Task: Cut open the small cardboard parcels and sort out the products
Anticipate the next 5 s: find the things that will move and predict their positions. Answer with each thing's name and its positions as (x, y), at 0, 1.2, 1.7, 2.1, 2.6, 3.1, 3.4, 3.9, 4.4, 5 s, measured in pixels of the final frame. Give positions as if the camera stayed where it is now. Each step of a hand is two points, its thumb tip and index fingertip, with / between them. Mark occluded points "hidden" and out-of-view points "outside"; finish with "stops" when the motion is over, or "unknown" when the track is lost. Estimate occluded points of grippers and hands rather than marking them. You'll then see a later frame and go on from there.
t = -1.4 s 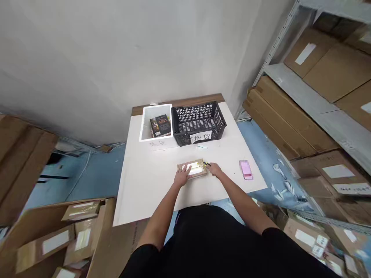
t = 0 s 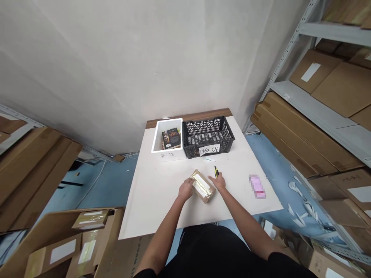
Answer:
small taped cardboard parcel: (202, 185) (194, 175) (194, 175) (193, 183) (199, 186) (198, 186) (198, 187) (197, 188) (196, 192) (197, 192)
black and yellow utility knife: (216, 172) (209, 174) (211, 180) (223, 196) (235, 186) stops
left hand: (191, 190)/(196, 180) (199, 182)/(194, 172) (198, 182)/(194, 172) (198, 184)/(195, 183) (200, 189)/(189, 177) (199, 187)/(190, 183) (197, 190)/(190, 184) (196, 189)/(191, 185) (194, 196)/(191, 187) (195, 194)/(194, 189)
right hand: (209, 176)/(216, 175) (208, 175)/(210, 177) (210, 180)/(211, 184) (220, 191)/(222, 192) (211, 183)/(217, 177) (200, 182)/(206, 176) (200, 183)/(205, 178) (199, 182)/(204, 178) (196, 189)/(205, 183) (196, 193)/(203, 187)

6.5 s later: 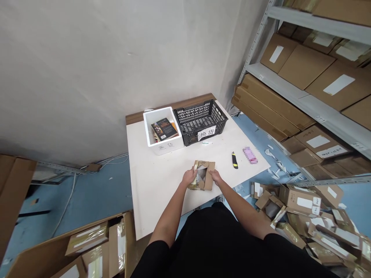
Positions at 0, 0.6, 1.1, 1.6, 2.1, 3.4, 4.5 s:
small taped cardboard parcel: (202, 175) (201, 176) (200, 175) (200, 175) (199, 175) (201, 175) (188, 174)
left hand: (197, 170)/(194, 167) (198, 167)/(193, 169) (193, 168)/(192, 172) (192, 170)/(193, 175) (199, 175)/(193, 172) (197, 185)/(193, 176) (187, 186)/(189, 187)
right hand: (208, 170)/(208, 170) (205, 170)/(205, 168) (205, 169)/(205, 167) (204, 171)/(206, 166) (199, 178)/(208, 164) (204, 181)/(204, 179) (196, 169)/(192, 163)

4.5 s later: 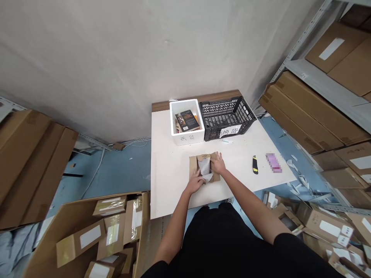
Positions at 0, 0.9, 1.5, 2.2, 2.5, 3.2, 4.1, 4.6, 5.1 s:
small taped cardboard parcel: (204, 168) (205, 167) (202, 164) (173, 169) stops
white translucent wrapping sheet: (205, 168) (203, 164) (203, 163) (205, 158) (208, 158) (218, 162) (235, 167) stops
tan product pack with colorful tabs: hidden hidden hidden (211, 167) (216, 163) (214, 165) (213, 164) (214, 148) (219, 143)
left hand: (203, 180)/(205, 182) (208, 182)/(209, 182) (202, 180)/(203, 181) (171, 186)/(174, 183) (170, 188)/(172, 180) (207, 169)/(207, 163) (216, 165)/(211, 164) (219, 156)/(211, 152) (225, 153)/(218, 148)
right hand: (213, 165)/(210, 158) (205, 170)/(206, 159) (208, 167)/(207, 153) (219, 162)/(219, 155) (214, 169)/(215, 161) unknown

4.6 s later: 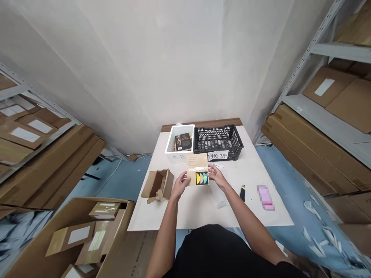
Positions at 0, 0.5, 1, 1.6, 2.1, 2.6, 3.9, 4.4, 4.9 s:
small taped cardboard parcel: (158, 185) (158, 185) (158, 185) (158, 185) (158, 185) (158, 185) (158, 185) (161, 185) (170, 195)
white translucent wrapping sheet: (218, 195) (218, 195) (218, 195) (218, 195) hidden hidden (211, 189) (176, 182) (165, 193)
tan product pack with colorful tabs: (198, 169) (202, 166) (196, 160) (188, 153) (183, 151) (185, 147) stops
left hand: (190, 177)/(188, 172) (196, 174)/(192, 169) (200, 172)/(197, 161) (189, 165)/(186, 154) (168, 157)/(169, 149) (171, 147)/(170, 141) (215, 203)/(220, 200) (159, 200)/(159, 195) (163, 213)/(168, 211)
right hand: (207, 174)/(207, 166) (212, 175)/(212, 163) (205, 174)/(203, 163) (188, 170)/(186, 158) (184, 156)/(187, 151) (193, 147)/(196, 144) (217, 191)/(217, 189) (183, 185)/(185, 183) (161, 200)/(162, 196)

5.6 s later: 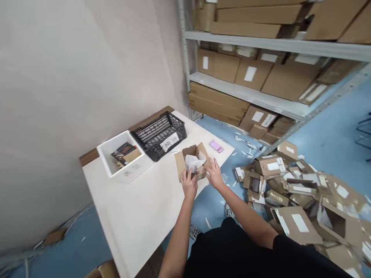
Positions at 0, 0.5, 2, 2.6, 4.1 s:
small taped cardboard parcel: (193, 162) (271, 151) hidden hidden hidden
white translucent wrapping sheet: (194, 161) (273, 152) hidden hidden hidden
left hand: (197, 179)/(200, 176) (267, 163)/(270, 163) (142, 258)/(121, 254) outside outside
right hand: (206, 175)/(203, 168) (278, 167)/(278, 163) (157, 226)/(143, 220) outside outside

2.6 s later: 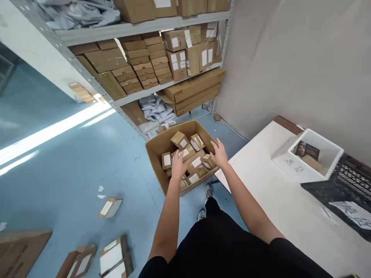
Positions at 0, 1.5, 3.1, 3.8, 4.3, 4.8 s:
small cardboard parcel with white label: (180, 140) (174, 141) (282, 203) (296, 190) (283, 193) (284, 192)
left hand: (187, 161)/(184, 150) (176, 147)/(169, 142) (277, 198)/(277, 192) (288, 194)/(291, 194) (277, 194)/(283, 183) (279, 197)/(283, 183)
right hand: (211, 152)/(210, 141) (180, 143)/(178, 136) (294, 215)/(290, 209) (289, 205)/(297, 196) (302, 210)/(310, 200) (347, 266)/(355, 263)

